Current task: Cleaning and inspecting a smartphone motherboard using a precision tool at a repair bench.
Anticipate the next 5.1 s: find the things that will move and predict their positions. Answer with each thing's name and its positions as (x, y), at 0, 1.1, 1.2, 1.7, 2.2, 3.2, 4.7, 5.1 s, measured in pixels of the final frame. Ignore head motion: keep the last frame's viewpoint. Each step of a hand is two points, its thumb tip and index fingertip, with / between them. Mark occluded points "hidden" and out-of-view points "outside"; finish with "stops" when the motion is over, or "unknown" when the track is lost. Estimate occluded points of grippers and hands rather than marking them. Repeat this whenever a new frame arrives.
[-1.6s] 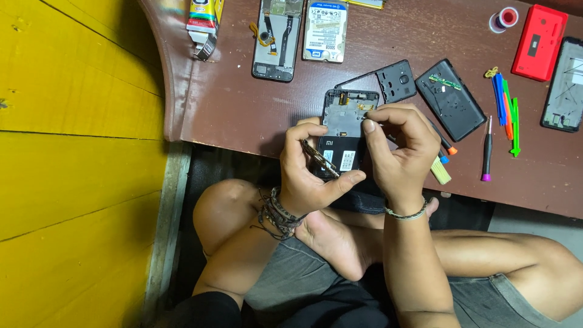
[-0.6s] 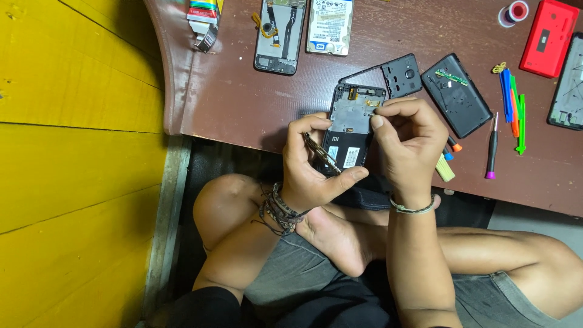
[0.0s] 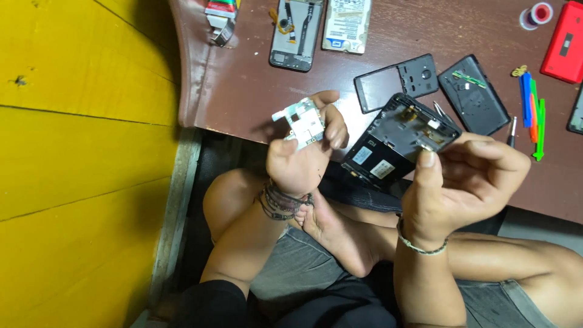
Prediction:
opened black smartphone chassis with battery: (399, 143) (356, 163) (354, 164) (356, 164) (359, 168) (359, 155) (355, 147) (349, 144)
green smartphone motherboard: (300, 123) (358, 135) (357, 135) (359, 137) (360, 145) (361, 132) (359, 122) (354, 115)
left hand: (294, 141)/(336, 95) (365, 140)/(348, 110) (364, 140)/(345, 112) (354, 159)/(358, 109) (361, 167)/(357, 125) (360, 148)/(362, 123) (355, 132)/(358, 112) (335, 119)/(341, 96)
right hand: (429, 151)/(479, 151) (379, 138)/(389, 113) (379, 139)/(387, 113) (379, 138)/(386, 115) (382, 144)/(383, 119) (390, 135)/(390, 115) (371, 139)/(375, 124) (372, 132)/(369, 124)

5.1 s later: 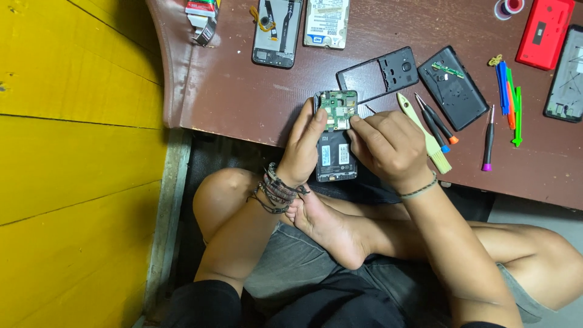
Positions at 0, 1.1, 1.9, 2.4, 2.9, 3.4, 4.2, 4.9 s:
opened black smartphone chassis with battery: (335, 139) (324, 130) (323, 131) (324, 128) (309, 116) (303, 117) (306, 102) (306, 102)
green smartphone motherboard: (338, 110) (407, 91) (411, 98) (418, 103) (415, 100) (414, 106) (394, 112) (382, 116)
left hand: (320, 115)/(326, 92) (305, 106)/(296, 91) (320, 121)/(311, 84) (324, 118)/(321, 93) (306, 107)/(290, 67) (301, 107)/(281, 76) (313, 104)/(309, 102) (335, 134)/(337, 131)
right hand: (355, 125)/(352, 117) (417, 121)/(409, 121) (416, 125)/(407, 133) (427, 134)/(415, 134) (423, 135)/(410, 139) (422, 134)/(411, 141) (407, 142)/(399, 147) (398, 141)/(390, 142)

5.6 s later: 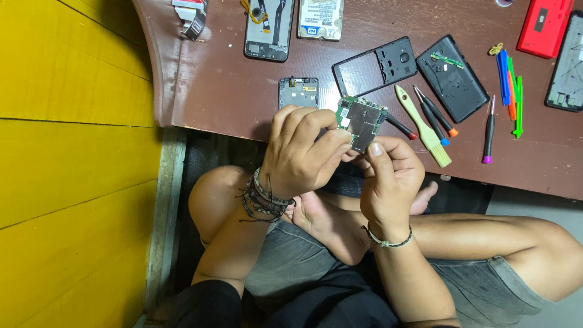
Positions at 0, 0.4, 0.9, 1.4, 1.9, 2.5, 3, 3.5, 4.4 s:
green smartphone motherboard: (361, 123) (363, 122) (366, 114) (364, 115) (361, 120) (364, 120) (357, 129) (352, 135) (349, 135)
left hand: (351, 139)/(348, 133) (352, 143)/(349, 132) (363, 141)/(360, 130) (362, 142)/(356, 134) (359, 141)/(357, 136) (362, 143)/(362, 137) (355, 144)/(334, 117) (352, 152)/(346, 125) (352, 150)/(347, 126)

